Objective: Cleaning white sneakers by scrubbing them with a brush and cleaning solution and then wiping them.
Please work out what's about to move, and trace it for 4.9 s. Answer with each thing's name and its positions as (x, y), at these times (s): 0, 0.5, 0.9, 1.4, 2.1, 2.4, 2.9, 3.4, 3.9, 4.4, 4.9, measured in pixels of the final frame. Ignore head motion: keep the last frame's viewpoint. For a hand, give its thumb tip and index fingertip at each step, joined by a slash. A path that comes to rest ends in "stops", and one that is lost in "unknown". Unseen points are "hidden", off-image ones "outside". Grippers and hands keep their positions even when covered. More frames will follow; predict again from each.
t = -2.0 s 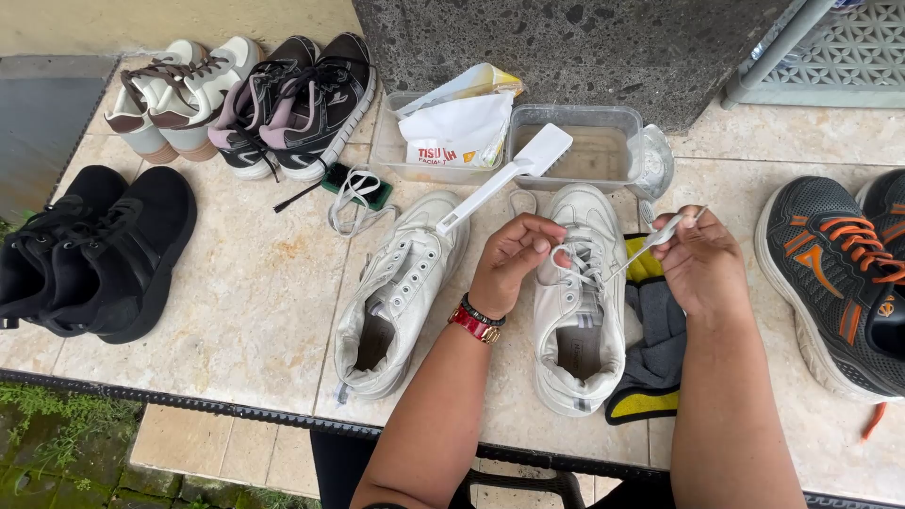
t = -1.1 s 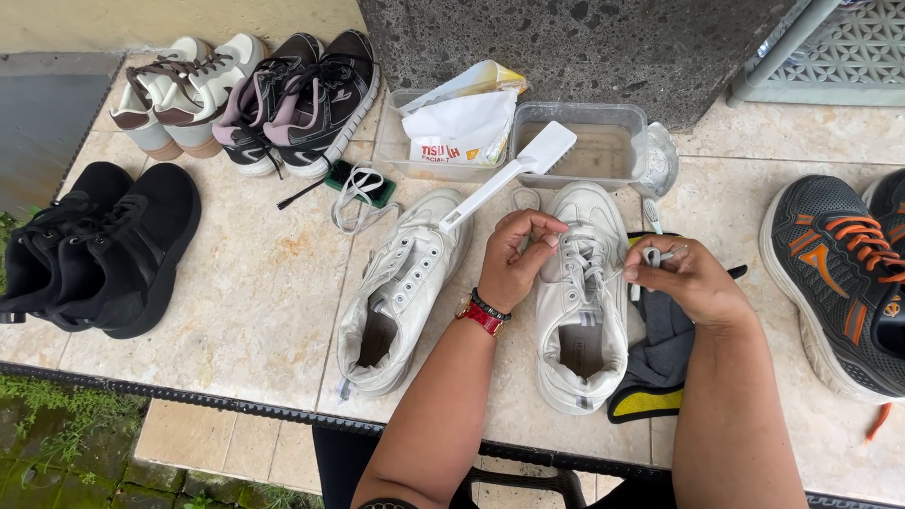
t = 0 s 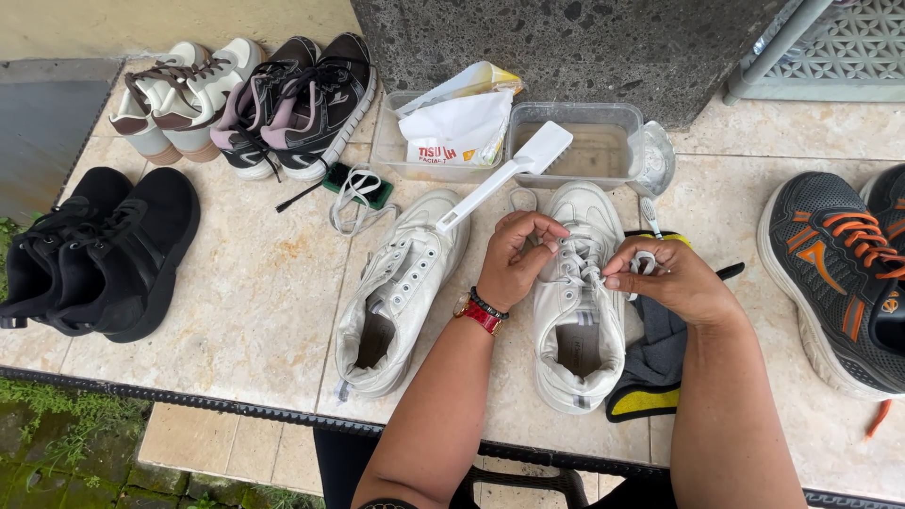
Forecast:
left hand: (557, 244)/(566, 233) (567, 289)/(583, 272) (576, 288)/(582, 275) (584, 290)/(582, 284) (585, 279)/(576, 275) (556, 274)/(573, 270) (582, 284)/(575, 280) (594, 317)/(579, 272) (585, 305)/(577, 267) (583, 322)/(567, 251) (577, 309)/(561, 264)
right hand: (599, 282)/(605, 267) (599, 287)/(601, 273) (598, 287)/(601, 277) (611, 273)/(613, 275) (613, 289)/(618, 285) (622, 282)/(631, 289) (607, 293)/(605, 278) (617, 274)/(628, 283) (615, 259)/(622, 273) (619, 255)/(625, 270) (629, 251)/(628, 222)

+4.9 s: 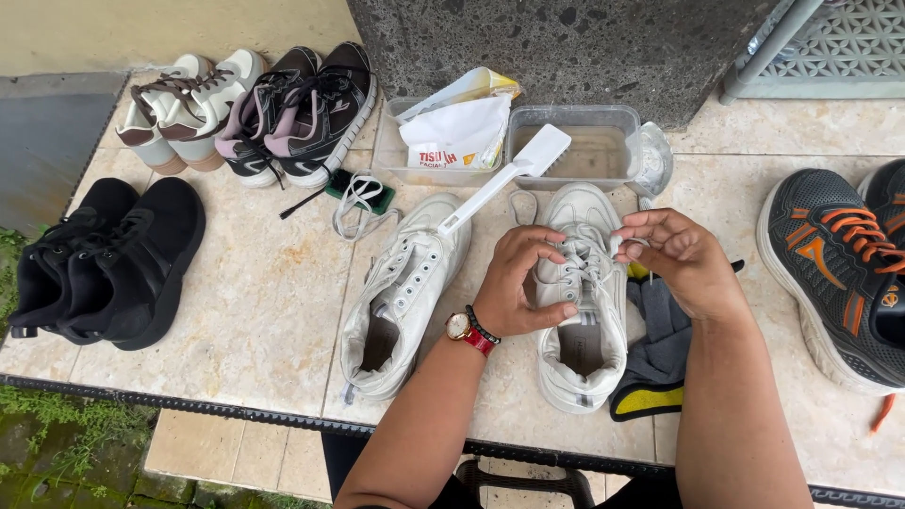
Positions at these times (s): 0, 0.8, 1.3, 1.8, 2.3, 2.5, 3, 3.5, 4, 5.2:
white shoelace: (594, 259) (593, 260) (576, 271) (571, 273) (569, 275) (568, 273) (566, 273) (566, 270) (572, 255) (569, 251)
left hand: (578, 309)/(561, 265) (577, 325)/(546, 293) (554, 290)/(544, 293) (554, 289)/(542, 293) (558, 293)/(543, 293) (562, 295)/(546, 293) (555, 289)/(548, 290) (549, 269)/(548, 275) (559, 273)/(555, 260) (565, 293)/(557, 274)
right hand: (629, 251)/(627, 223) (645, 236)/(649, 226) (586, 284)/(591, 271) (576, 301)/(583, 292) (567, 296)/(577, 289) (572, 297)/(578, 290) (565, 296)/(575, 281) (569, 279)/(575, 267) (574, 269)/(578, 261) (592, 262)/(591, 236)

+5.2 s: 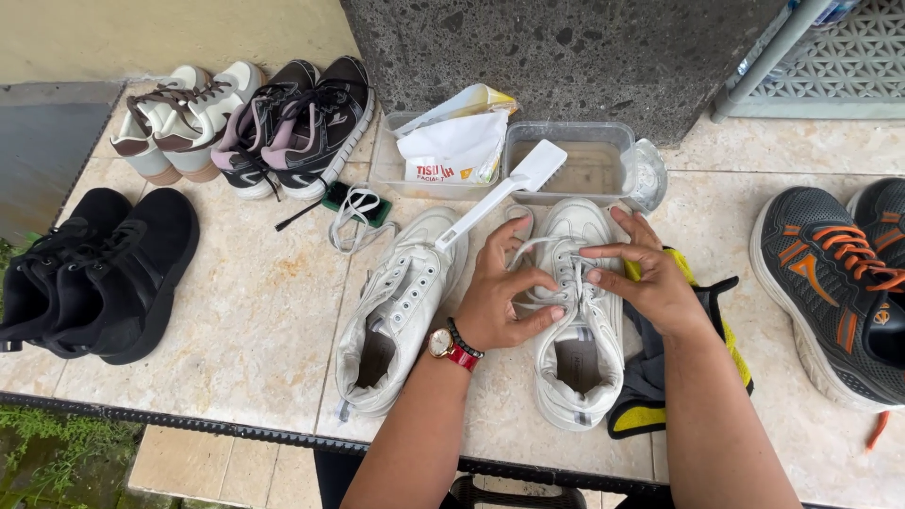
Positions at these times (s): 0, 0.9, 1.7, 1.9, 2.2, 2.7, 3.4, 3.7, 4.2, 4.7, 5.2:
white shoelace: (566, 266) (579, 279) (575, 288) (570, 288) (565, 288) (570, 283) (568, 279) (566, 274) (586, 267) (593, 255) (585, 272)
left hand: (561, 308)/(554, 289) (546, 293)/(534, 299) (555, 310)/(560, 303) (546, 298)/(541, 302) (513, 286)/(511, 298) (537, 286)/(537, 293) (549, 276)/(555, 275) (564, 278)/(565, 259) (580, 290)/(575, 266) (564, 286)/(568, 274) (576, 286)/(573, 284)
right hand: (588, 276)/(587, 251) (608, 269)/(610, 263) (604, 299)/(601, 285) (604, 305)/(600, 287) (596, 309)/(594, 282) (587, 321)/(580, 269) (578, 312)/(571, 280) (566, 299)/(563, 286) (599, 259)/(589, 266) (672, 238)/(670, 231) (591, 270)/(581, 271)

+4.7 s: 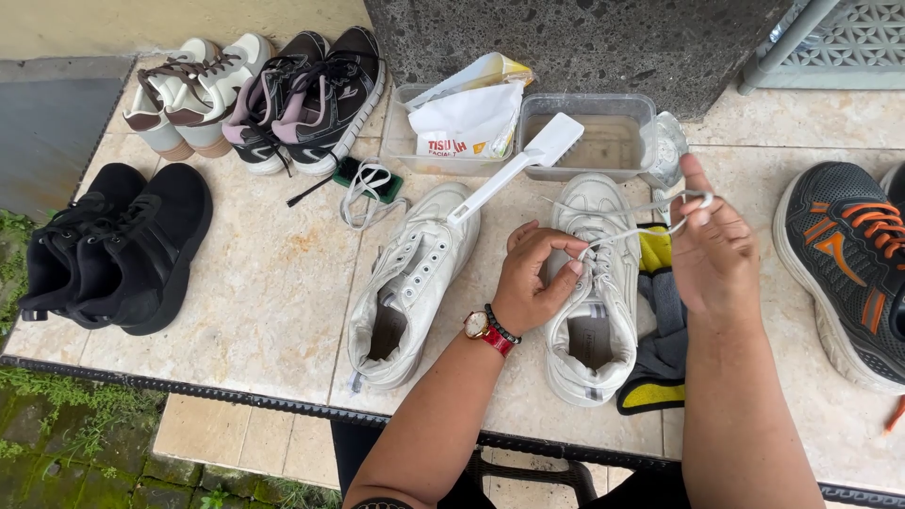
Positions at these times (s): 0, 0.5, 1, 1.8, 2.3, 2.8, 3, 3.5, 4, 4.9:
white shoelace: (609, 233) (601, 250) (604, 235) (599, 251) (590, 257) (598, 266) (604, 268) (607, 271) stops
left hand: (579, 265)/(583, 252) (591, 264)/(588, 262) (544, 244)/(540, 254) (558, 247)/(539, 207) (569, 250)/(572, 240) (608, 288)/(608, 278) (599, 286)/(600, 286) (600, 293)/(595, 294) (610, 293)/(601, 292) (592, 285)/(613, 258)
right hand: (693, 216)/(691, 208) (607, 248)/(597, 249) (720, 211)/(714, 203) (690, 217)/(705, 211) (591, 298)/(593, 229) (628, 295)/(602, 231) (633, 294)/(607, 231) (627, 294)/(601, 232) (626, 299)/(623, 282) (673, 237)/(670, 234)

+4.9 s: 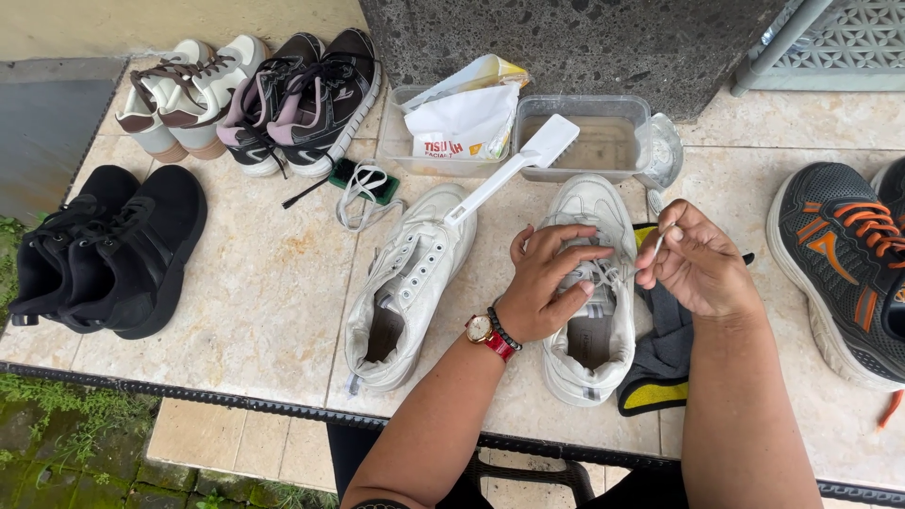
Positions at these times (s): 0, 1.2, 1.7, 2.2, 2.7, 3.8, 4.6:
left hand: (589, 284)/(609, 256) (556, 252)/(565, 254) (549, 251)/(555, 248) (553, 257)/(556, 253) (590, 295)/(587, 269) (565, 303)/(563, 273) (597, 329)/(577, 298)
right hand: (669, 235)/(665, 232) (638, 255)/(641, 253) (658, 273)/(654, 260) (620, 288)/(630, 291) (711, 230)/(717, 234) (617, 294)/(620, 291) (616, 286)/(621, 260)

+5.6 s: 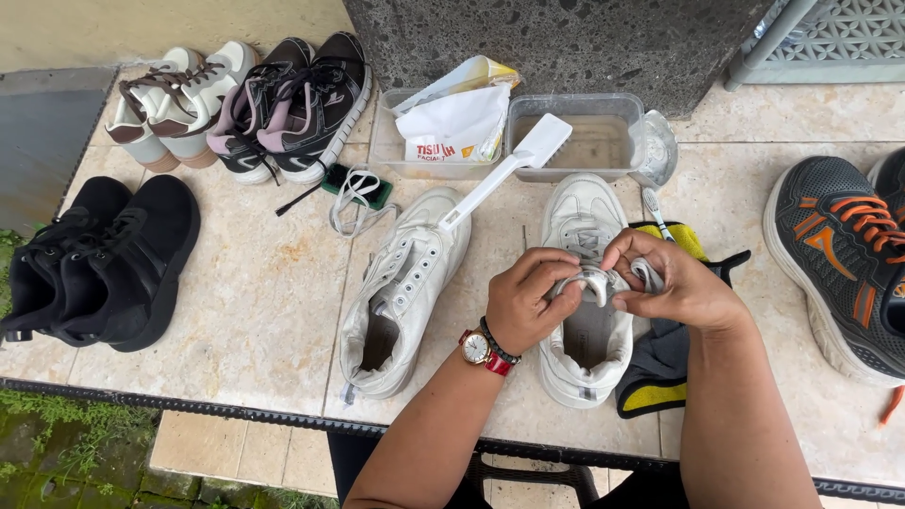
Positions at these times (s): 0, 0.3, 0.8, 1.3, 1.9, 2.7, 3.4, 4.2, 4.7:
left hand: (580, 278)/(581, 273) (587, 286)/(581, 277) (579, 296)/(571, 295) (577, 303)/(549, 281) (580, 306)/(543, 294) (550, 281)/(542, 290) (568, 284)/(575, 287) (599, 266)/(603, 240) (585, 242)/(600, 219)
right hand: (610, 302)/(603, 267) (591, 303)/(595, 277) (599, 302)/(602, 287) (619, 305)/(620, 287) (620, 287)/(623, 287) (626, 279)/(623, 274) (634, 278)/(616, 275) (613, 258)/(619, 245) (610, 257)/(613, 242)

